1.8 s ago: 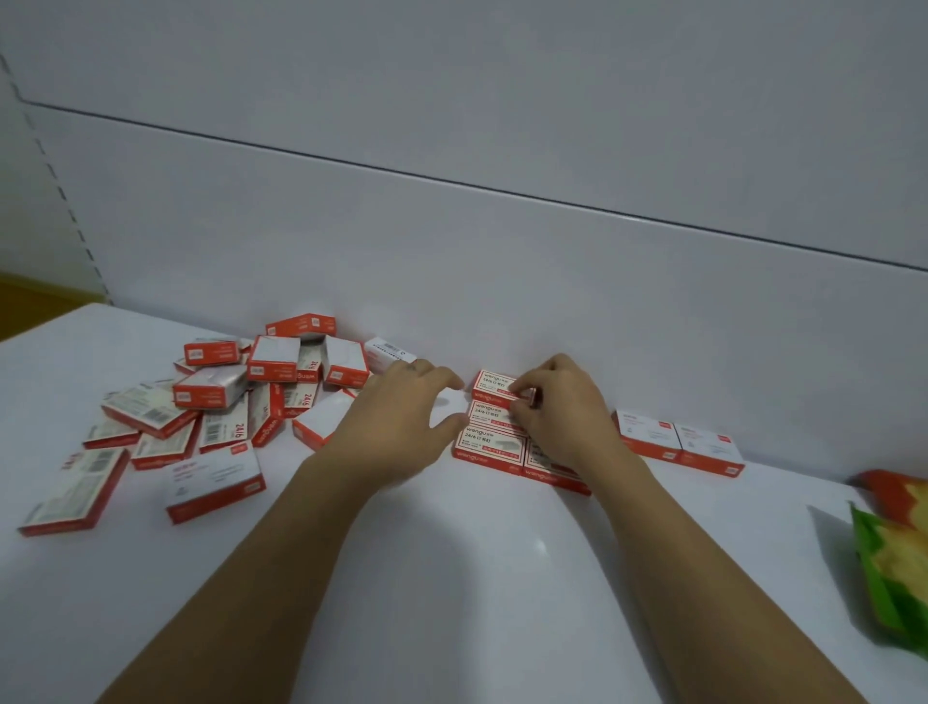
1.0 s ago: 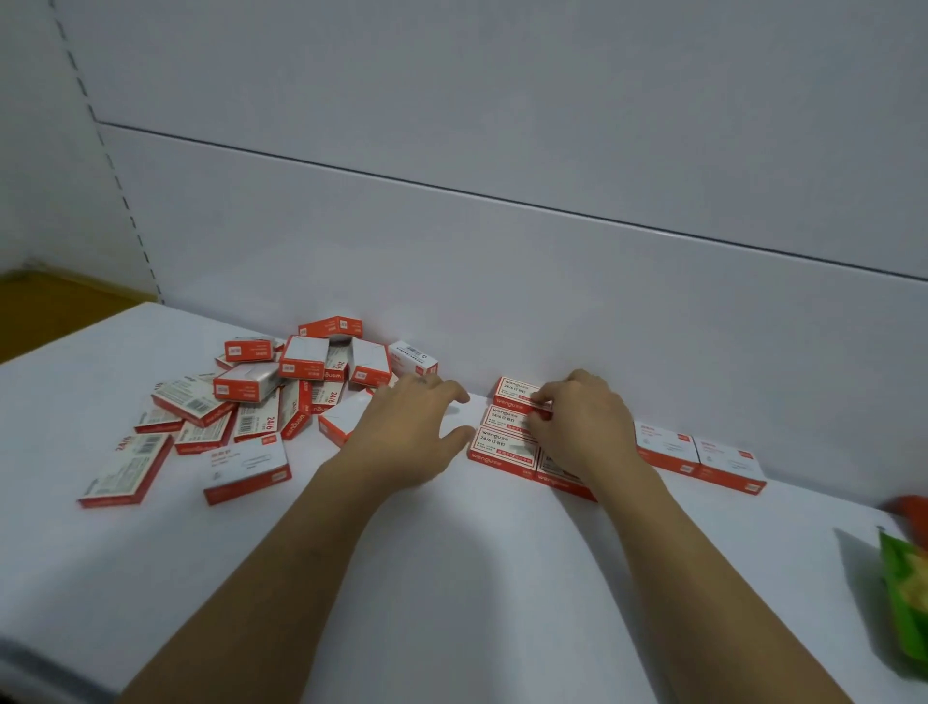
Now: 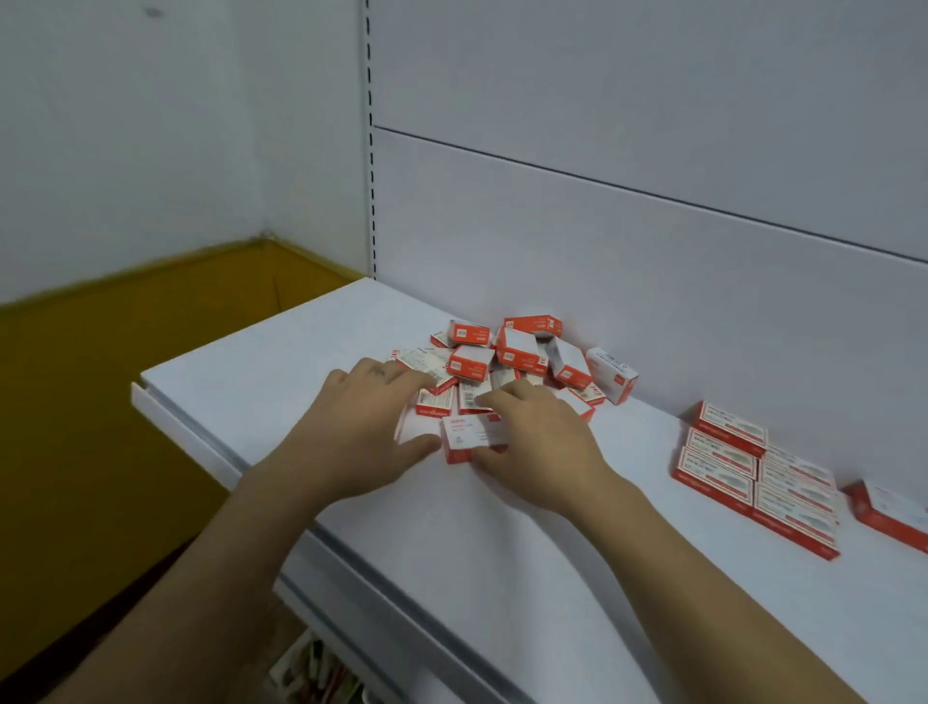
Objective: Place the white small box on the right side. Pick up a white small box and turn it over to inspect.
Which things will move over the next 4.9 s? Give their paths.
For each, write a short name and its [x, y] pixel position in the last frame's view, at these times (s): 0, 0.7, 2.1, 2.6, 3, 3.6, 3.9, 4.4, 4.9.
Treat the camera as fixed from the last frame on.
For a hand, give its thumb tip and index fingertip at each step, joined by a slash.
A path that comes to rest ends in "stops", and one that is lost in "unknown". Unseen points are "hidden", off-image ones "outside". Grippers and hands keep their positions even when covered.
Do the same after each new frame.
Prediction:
red and white staple box: [380, 419] [370, 418] [728, 451] [699, 449] [701, 420] [713, 412] [699, 405] [699, 428] [697, 443]
left hand: [451, 430]/[441, 364] [338, 436]/[345, 364] [697, 468]/[725, 392] [681, 454]/[695, 400] [673, 389]/[681, 416] [689, 419]/[688, 420] [680, 402]/[690, 408] [695, 443]/[710, 406] [681, 461]/[705, 404]
right hand: [461, 440]/[471, 389] [319, 431]/[374, 409] [727, 480]/[741, 424] [709, 477]/[718, 413] [726, 447]/[728, 416] [716, 450]/[736, 435] [686, 441]/[707, 437] [727, 437]/[717, 431] [691, 469]/[698, 427]

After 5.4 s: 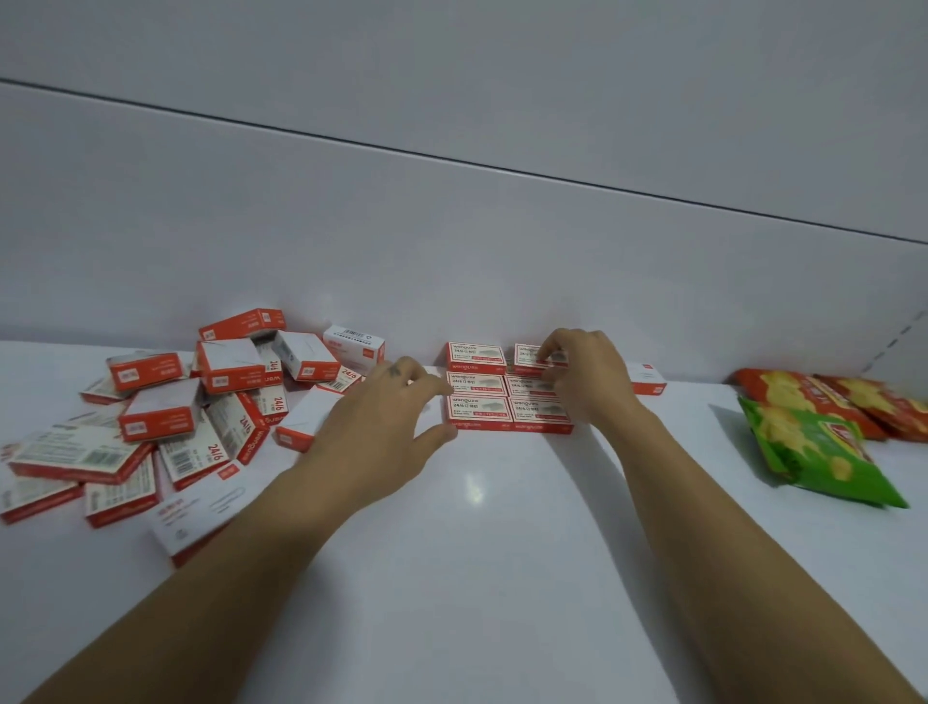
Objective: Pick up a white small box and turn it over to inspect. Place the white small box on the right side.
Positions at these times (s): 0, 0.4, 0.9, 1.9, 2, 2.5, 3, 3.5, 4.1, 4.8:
white paper clip box with red sides: [207, 511] [207, 511] [207, 511] [207, 511] [207, 511] [207, 511] [207, 511] [218, 521] [459, 432] [629, 411]
left hand: [461, 417]/[456, 370] [464, 424]/[466, 381] [461, 425]/[464, 383] [420, 397]/[414, 351] [406, 396]/[397, 347] [241, 468]/[215, 380] [175, 551]/[150, 455] [220, 532]/[194, 437] [436, 472]/[421, 374] [596, 441]/[590, 370]
right hand: [553, 365]/[538, 354] [540, 363]/[525, 357] [528, 358]/[527, 362] [489, 370]/[496, 328] [467, 373]/[470, 324] [295, 442]/[292, 380] [209, 577]/[202, 484] [227, 539]/[226, 509] [462, 465]/[466, 385] [638, 434]/[632, 395]

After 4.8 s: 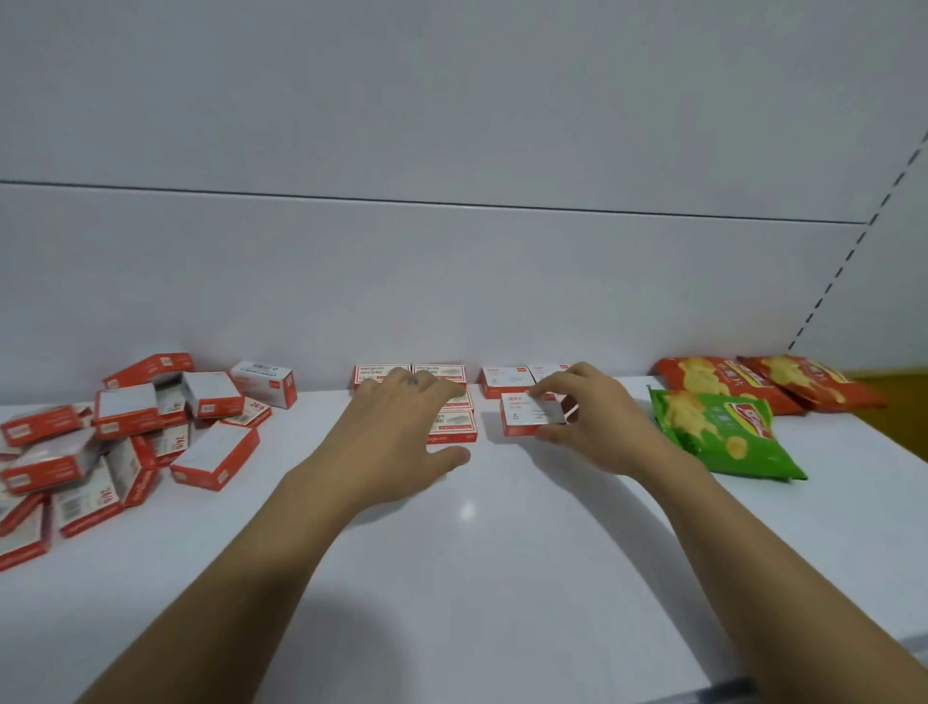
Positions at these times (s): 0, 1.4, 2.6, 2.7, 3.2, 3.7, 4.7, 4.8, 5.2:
white paper clip box with red sides: [532, 412] [516, 399] stops
white paper clip box with red sides: [215, 454] [215, 454] [215, 454] [213, 455] [205, 458] [238, 422] [362, 424] [360, 429] [348, 406]
left hand: [473, 445]/[470, 378] [482, 446]/[467, 404] [396, 412]/[377, 359] [349, 420]/[329, 365] [135, 486]/[96, 423] [196, 451]/[191, 392] [339, 456]/[347, 399] [333, 450]/[344, 414] [304, 394]/[304, 383]
right hand: [533, 433]/[528, 396] [525, 407]/[519, 388] [417, 392]/[418, 325] [371, 401]/[367, 336] [173, 474]/[205, 439] [199, 446]/[230, 396] [332, 428]/[363, 409] [328, 430]/[358, 414] [393, 371]/[357, 374]

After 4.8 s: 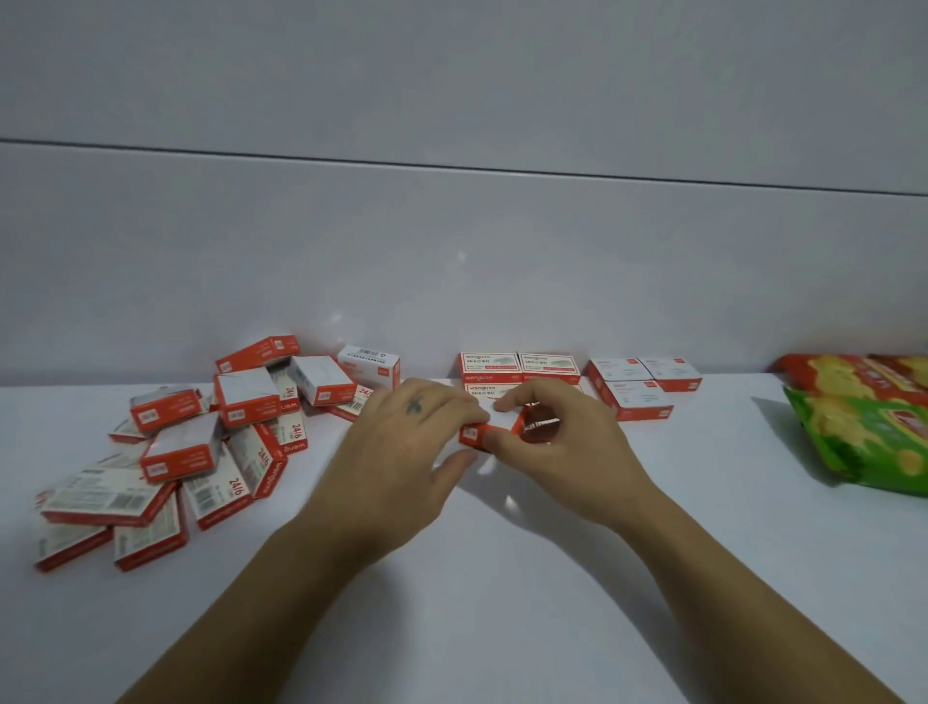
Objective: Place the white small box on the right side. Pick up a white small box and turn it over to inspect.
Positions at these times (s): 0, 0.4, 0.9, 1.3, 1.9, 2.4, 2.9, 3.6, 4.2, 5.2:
white paper clip box with red sides: [493, 427] [482, 402] [479, 443] [485, 399] [490, 420] [642, 374] [701, 390] [690, 396] hidden [697, 397]
left hand: [473, 451]/[483, 411] [445, 389]/[443, 376] [458, 392]/[459, 393] [463, 403]/[461, 390] [468, 407]/[476, 393] [559, 434]/[534, 380] [624, 441]/[595, 405] [604, 463]/[572, 437] [606, 450]/[579, 411] [348, 452]/[310, 398]
right hand: [473, 430]/[498, 412] [543, 367]/[502, 369] [494, 472]/[474, 432] [483, 434]/[486, 389] [484, 456]/[479, 384] [642, 394]/[631, 344] [704, 399]/[690, 365] [690, 405]/[675, 380] [646, 402]/[642, 386] [367, 442]/[350, 386]

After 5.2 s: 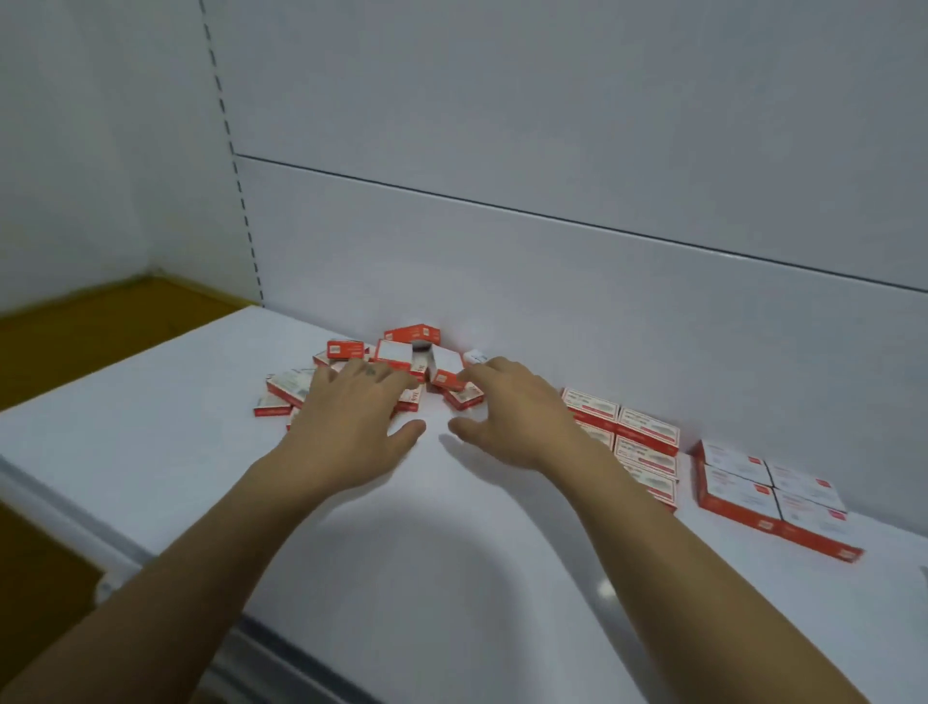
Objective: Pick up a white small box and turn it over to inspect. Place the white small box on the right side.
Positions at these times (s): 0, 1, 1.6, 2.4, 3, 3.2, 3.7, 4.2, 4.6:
red and white staple box: hidden [433, 406] [668, 454] [636, 478] [647, 468] [652, 473] [656, 472] [629, 518] [637, 469]
left hand: [431, 415]/[423, 369] [409, 420]/[398, 375] [640, 473]/[654, 398] [628, 504]/[631, 444] [647, 504]/[639, 443] [653, 506]/[654, 430] [633, 478]/[641, 437] [635, 483]/[634, 440] [623, 491]/[631, 435]
right hand: [448, 415]/[454, 373] [442, 414]/[447, 419] [687, 459]/[682, 461] [678, 467]/[678, 450] [610, 471]/[669, 428] [649, 481]/[657, 446] [699, 488]/[670, 452] [634, 494]/[637, 484] [657, 477]/[654, 472]

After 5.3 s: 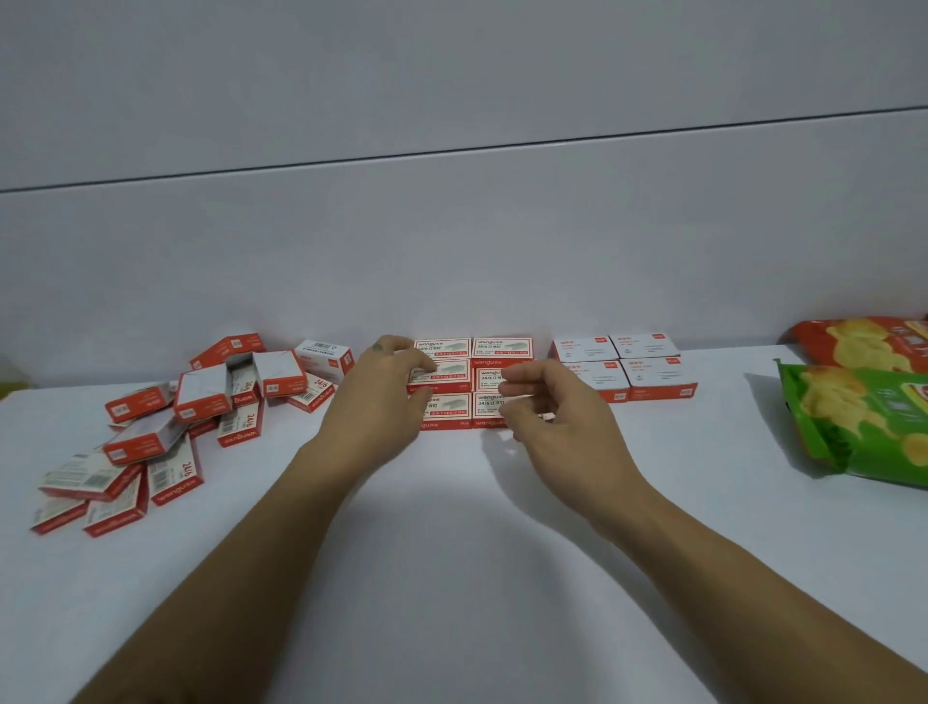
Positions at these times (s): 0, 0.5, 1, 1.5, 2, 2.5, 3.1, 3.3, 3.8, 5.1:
red and white staple box: [88, 475] [88, 475] [88, 475] [89, 475] [89, 476] [41, 485] [164, 339] [279, 303] [521, 363] [524, 387]
left hand: [429, 383]/[431, 359] [452, 376]/[444, 355] [393, 381]/[383, 342] [196, 427]/[177, 399] [132, 475]/[90, 468] [95, 475]/[19, 464] [215, 372]/[140, 317] [317, 339]/[254, 263] [487, 357]/[454, 298] [523, 410]/[505, 360]
right hand: [507, 397]/[501, 372] [493, 428]/[502, 374] [444, 417]/[453, 348] [247, 410]/[258, 342] [188, 462]/[205, 388] [185, 463]/[207, 389] [213, 345]/[234, 309] [308, 304]/[306, 301] [538, 370]/[517, 352] [558, 374]/[509, 363]

